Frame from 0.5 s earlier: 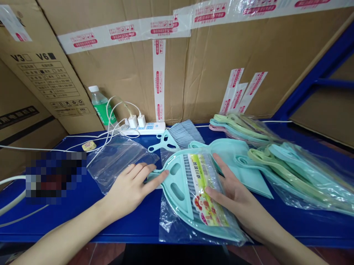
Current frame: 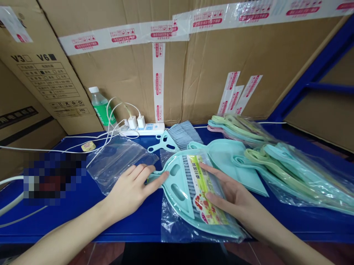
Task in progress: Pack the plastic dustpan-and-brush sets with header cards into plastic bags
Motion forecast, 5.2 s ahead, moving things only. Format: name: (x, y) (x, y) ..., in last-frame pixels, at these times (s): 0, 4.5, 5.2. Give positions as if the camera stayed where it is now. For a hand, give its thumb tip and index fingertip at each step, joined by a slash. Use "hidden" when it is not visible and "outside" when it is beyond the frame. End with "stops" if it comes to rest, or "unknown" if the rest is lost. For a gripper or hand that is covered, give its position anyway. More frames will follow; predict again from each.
left hand: (148, 179)/(165, 173) (150, 176)/(156, 172) (149, 176)/(156, 172)

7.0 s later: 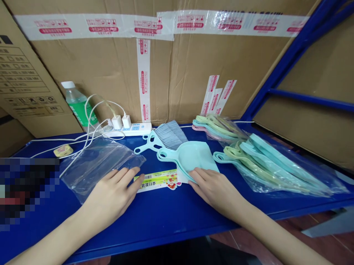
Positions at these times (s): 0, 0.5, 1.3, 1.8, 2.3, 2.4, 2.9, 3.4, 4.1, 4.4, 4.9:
teal plastic dustpan: (195, 159) (201, 153) (196, 151) (161, 173) (145, 185) (137, 189) (144, 198) (139, 195) (130, 205) (124, 221) (124, 213)
teal plastic dustpan: (195, 163) (202, 158) (204, 161) stops
teal hand brush: (162, 138) (162, 138) (162, 138) (162, 138) (162, 138) (162, 138) (162, 138) (161, 139) (141, 164) (153, 204) (149, 203)
left hand: (133, 183)/(142, 178) (134, 182)/(142, 177) (133, 180)/(141, 175) (138, 188)/(138, 162) (130, 196)/(138, 167) (123, 197)/(135, 166) (122, 200)/(133, 174) (123, 200)/(133, 182) (121, 211)/(122, 181) (106, 217)/(112, 190) (111, 210)/(115, 190)
right hand: (190, 176)/(192, 183) (196, 168)/(201, 174) (199, 160)/(206, 173) (159, 198)/(164, 211) (138, 237)/(154, 227) (140, 244)/(155, 221) (162, 148)/(158, 143) (147, 149)/(144, 148) (117, 160)/(122, 154) (130, 190)/(134, 187) (118, 193)/(116, 184)

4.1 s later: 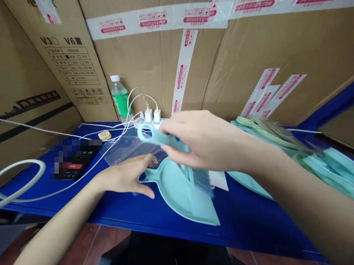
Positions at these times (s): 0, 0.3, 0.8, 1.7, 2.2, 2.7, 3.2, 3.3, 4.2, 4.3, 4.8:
teal plastic dustpan: (184, 191) (180, 201) (181, 197) (181, 192) (180, 193) (175, 186) (180, 190) stops
teal hand brush: (181, 156) (185, 198) (180, 195) (179, 186) (180, 187) (176, 181) (180, 185) stops
printed header card with white back: (218, 180) (218, 180) (218, 180) (218, 180) (218, 180) (215, 167) (220, 167) (225, 171) (198, 197) (198, 196) (194, 193)
left hand: (155, 195)/(156, 169) (143, 197)/(147, 174) (147, 192)/(149, 175) (159, 172)/(153, 176) (159, 171)/(152, 178) (156, 166)/(151, 175) (159, 169)/(153, 177) stops
right hand: (163, 147)/(166, 143) (166, 178)/(168, 177) (153, 179)/(151, 170) (181, 211)/(167, 173) (202, 168)/(197, 165) (229, 181)/(208, 179) (223, 161)/(213, 162) (225, 159)/(218, 162) (196, 161)/(191, 163) (194, 163)/(190, 165) (188, 180)/(182, 150)

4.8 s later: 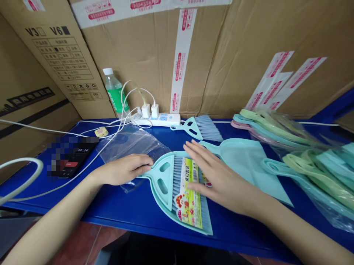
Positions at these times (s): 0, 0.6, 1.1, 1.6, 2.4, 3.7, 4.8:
teal plastic dustpan: (176, 189) (176, 189) (176, 189) (176, 189) (176, 189) (178, 175) (199, 149)
teal hand brush: (174, 184) (174, 184) (173, 184) (174, 184) (174, 184) (175, 170) (197, 145)
printed header card with white back: (190, 193) (189, 191) (190, 189) (191, 189) (191, 189) (192, 174) (214, 149)
clear plastic bag: (133, 146) (133, 146) (133, 146) (133, 146) (133, 146) (133, 146) (139, 155)
left hand: (152, 167)/(148, 175) (152, 168)/(149, 176) (151, 166)/(148, 176) (143, 152)/(140, 159) (144, 153)/(139, 161) (153, 171)/(150, 168) (138, 148)/(139, 149)
right hand: (183, 180)/(178, 147) (180, 207)/(174, 162) (183, 205)/(175, 161) (199, 161)/(191, 157) (188, 175)/(203, 180) (188, 160)/(184, 156) (210, 141)/(210, 134)

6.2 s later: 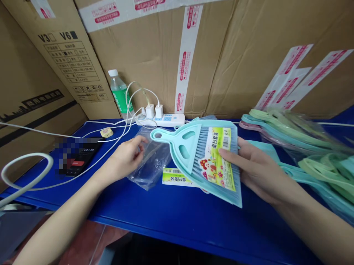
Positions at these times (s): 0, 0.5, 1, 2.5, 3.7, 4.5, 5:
teal plastic dustpan: (202, 157) (196, 164) (192, 166) (183, 175) (178, 178) (186, 168) (186, 170)
teal hand brush: (198, 151) (191, 160) (188, 161) (178, 170) (174, 173) (182, 163) (182, 165)
printed header card with white back: (218, 158) (208, 165) (204, 166) (197, 175) (190, 180) (198, 170) (200, 170)
clear plastic bag: (148, 158) (148, 158) (147, 159) (143, 167) (143, 167) (150, 162) (152, 164)
left hand: (141, 151)/(147, 145) (143, 150)/(149, 146) (145, 153)/(150, 148) (156, 158)/(154, 157) (168, 165)/(167, 159) (141, 145)/(144, 145) (151, 147)/(147, 150)
right hand: (214, 146)/(213, 138) (203, 156)/(206, 146) (200, 156)/(200, 147) (193, 164)/(191, 154) (186, 168)/(186, 156) (196, 158)/(193, 153) (196, 160)/(192, 155)

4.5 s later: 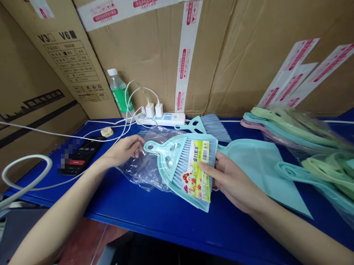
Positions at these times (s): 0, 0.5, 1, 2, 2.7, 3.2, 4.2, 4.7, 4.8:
teal plastic dustpan: (185, 168) (185, 170) (184, 170) (177, 166) (176, 172) (173, 170) (171, 164) (171, 179) (171, 182)
teal hand brush: (181, 163) (182, 165) (180, 165) (175, 161) (173, 167) (170, 165) (169, 161) (169, 176) (168, 179)
printed header card with white back: (197, 170) (199, 170) (198, 171) (191, 167) (190, 175) (185, 173) (184, 168) (186, 183) (185, 186)
clear plastic bag: (149, 162) (151, 164) (156, 167) (159, 165) (161, 169) (159, 167) (167, 167) (173, 182) (173, 184)
left hand: (140, 144)/(143, 145) (150, 147)/(146, 149) (151, 153)/(152, 154) (146, 150)/(148, 151) (148, 154)/(148, 155) (146, 151)/(147, 152) (144, 152)/(145, 152) (136, 170)/(137, 168) (135, 172)/(133, 172)
right hand: (195, 158)/(192, 152) (194, 159)/(192, 155) (193, 159)/(190, 155) (200, 156)/(186, 160) (202, 152)/(190, 149) (198, 158)/(190, 150) (204, 165)/(194, 149) (207, 175)/(191, 159) (208, 179)/(191, 160)

